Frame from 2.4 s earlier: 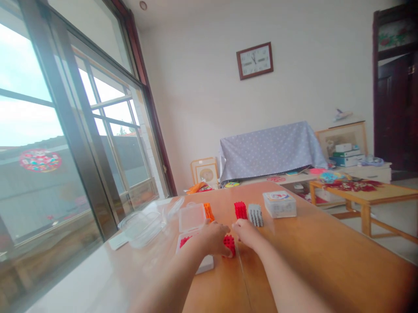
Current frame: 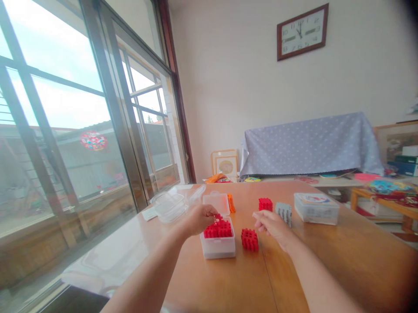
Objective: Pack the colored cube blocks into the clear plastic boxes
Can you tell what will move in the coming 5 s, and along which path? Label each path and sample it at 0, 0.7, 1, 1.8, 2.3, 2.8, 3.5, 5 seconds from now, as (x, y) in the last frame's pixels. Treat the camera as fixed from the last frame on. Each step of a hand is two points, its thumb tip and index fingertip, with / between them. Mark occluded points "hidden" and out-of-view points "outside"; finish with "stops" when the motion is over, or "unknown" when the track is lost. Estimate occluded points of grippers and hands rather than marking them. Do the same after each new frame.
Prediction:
red waffle block: (217, 221) (211, 231) (210, 231) hidden hidden hidden hidden hidden
red waffle block: (250, 234) (250, 234) (250, 234) (249, 233) (246, 226) (229, 217) (220, 228) hidden
red waffle block: hidden hidden hidden hidden (250, 237) (250, 237) (250, 237) (250, 227)
left hand: (214, 222)/(218, 220) (209, 226)/(212, 224) (208, 232)/(212, 228) (225, 225)/(229, 224) (235, 224)/(236, 219) (225, 216)/(225, 212) (219, 224)/(220, 219) (229, 222)/(233, 219)
right hand: (255, 213)/(255, 220) (255, 213)/(255, 220) (255, 213)/(254, 220) (250, 245)/(249, 230) (249, 237)/(247, 223) (247, 222)/(247, 207) (249, 219)/(249, 208) (250, 236)/(249, 225)

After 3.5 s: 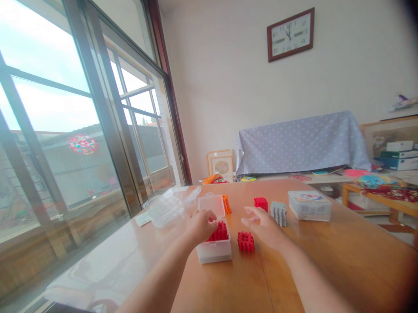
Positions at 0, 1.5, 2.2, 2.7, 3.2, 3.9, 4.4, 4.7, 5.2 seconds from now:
red waffle block: (246, 237) (245, 229) (212, 224) (205, 240) hidden hidden hidden hidden hidden
red waffle block: hidden hidden (245, 240) (245, 240) (245, 240) (245, 240) (247, 234) (237, 226) (213, 222)
left hand: (214, 226)/(215, 222) (224, 225)/(228, 221) (209, 224)/(213, 220) (202, 244)/(206, 244) (205, 248)/(207, 249) (203, 248)/(209, 242) (208, 235)/(214, 232) (226, 224)/(227, 215) (207, 223)/(211, 219)
right hand: (245, 220)/(244, 209) (246, 237)/(245, 227) (240, 224)/(241, 210) (246, 218)/(246, 210) (247, 217)/(247, 211) (246, 237)/(246, 226) (248, 243)/(247, 231) (238, 237)/(236, 221) (238, 229)/(239, 208)

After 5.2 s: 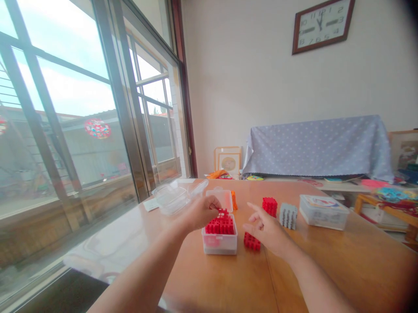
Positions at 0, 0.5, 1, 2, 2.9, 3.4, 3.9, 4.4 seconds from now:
red waffle block: (222, 216) (212, 235) (212, 239) hidden hidden hidden hidden hidden
red waffle block: (252, 239) (252, 239) (252, 239) (252, 232) (215, 221) (212, 236) (212, 239) hidden
left hand: (216, 215)/(220, 212) (206, 230)/(211, 228) (206, 231)/(210, 234) (215, 225)/(220, 224) (208, 219)/(211, 217) (204, 229)/(209, 230) (209, 231)/(210, 235) (209, 229)/(212, 230)
right hand: (247, 225)/(249, 205) (250, 220)/(251, 205) (251, 219)/(250, 210) (255, 240)/(253, 228) (248, 223)/(250, 203) (251, 219)/(253, 204) (254, 220)/(253, 216) (253, 250)/(254, 239)

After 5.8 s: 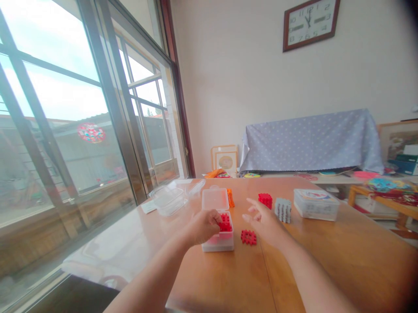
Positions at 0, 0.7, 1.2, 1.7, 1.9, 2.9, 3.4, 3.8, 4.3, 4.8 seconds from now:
left hand: (218, 230)/(220, 227) (217, 230)/(221, 231) (206, 227)/(211, 227) (196, 236)/(205, 228) (198, 244)/(206, 230) (209, 245)/(204, 225) (211, 247)/(207, 232) (210, 246)/(207, 234) stops
right hand: (246, 216)/(248, 200) (245, 217)/(243, 208) (244, 219)/(240, 215) (232, 224)/(228, 224) (223, 227)/(217, 227) (228, 237)/(224, 232) (228, 246)/(231, 240) (230, 245)/(234, 240) (228, 248)/(228, 242) (233, 244)/(229, 240)

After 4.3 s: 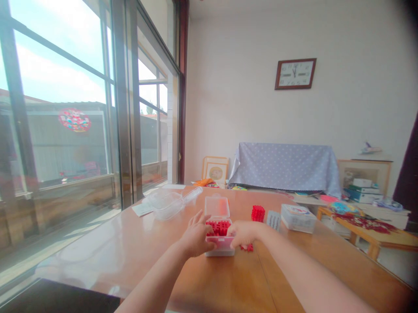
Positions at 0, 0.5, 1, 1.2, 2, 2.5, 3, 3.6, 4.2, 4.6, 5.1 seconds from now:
red waffle block: (246, 247) (246, 247) (246, 247) (246, 247) (246, 243) (248, 227) (227, 228) (224, 231) (222, 231) (216, 231) (216, 230)
left hand: (214, 249)/(212, 240) (215, 250)/(213, 240) (215, 249)/(212, 237) (214, 250)/(212, 238) (217, 244)/(216, 229) (215, 242)/(214, 229) (208, 236)/(212, 229) (208, 236)/(212, 231) (207, 236)/(211, 232) (207, 239)/(213, 237) (207, 239)/(213, 238)
right hand: (234, 251)/(232, 247) (238, 248)/(233, 245) (235, 240)/(230, 233) (240, 230)/(236, 226) (248, 247)/(251, 245) (248, 226)/(247, 222) (234, 227)/(231, 225) (233, 230)/(236, 240) (228, 229)/(233, 238) (221, 233)/(226, 239) (222, 233)/(226, 237)

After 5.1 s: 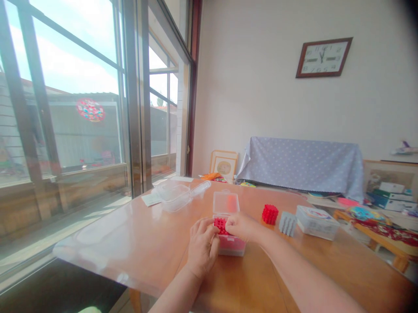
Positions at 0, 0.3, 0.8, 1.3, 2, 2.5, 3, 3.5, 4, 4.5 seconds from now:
red waffle block: (225, 228) (224, 228) (224, 228) (225, 228) (226, 223) (235, 227) (234, 228) (235, 227) (239, 220) (250, 216)
left hand: (215, 237)/(222, 236) (215, 236)/(221, 236) (215, 236)/(221, 236) (215, 236)/(220, 236) (215, 236)/(221, 236) (215, 236)/(221, 236) (215, 236)/(220, 235) (216, 235)/(221, 235) (220, 230)/(224, 228) (234, 230)/(238, 236)
right hand: (231, 231)/(236, 236) (232, 228)/(235, 235) (232, 229)/(235, 236) (233, 231)/(235, 237) (238, 222)/(236, 226) (245, 229)/(246, 233) (245, 230)/(244, 233) (245, 227)/(244, 229) (251, 219)/(250, 223) (262, 220)/(260, 223)

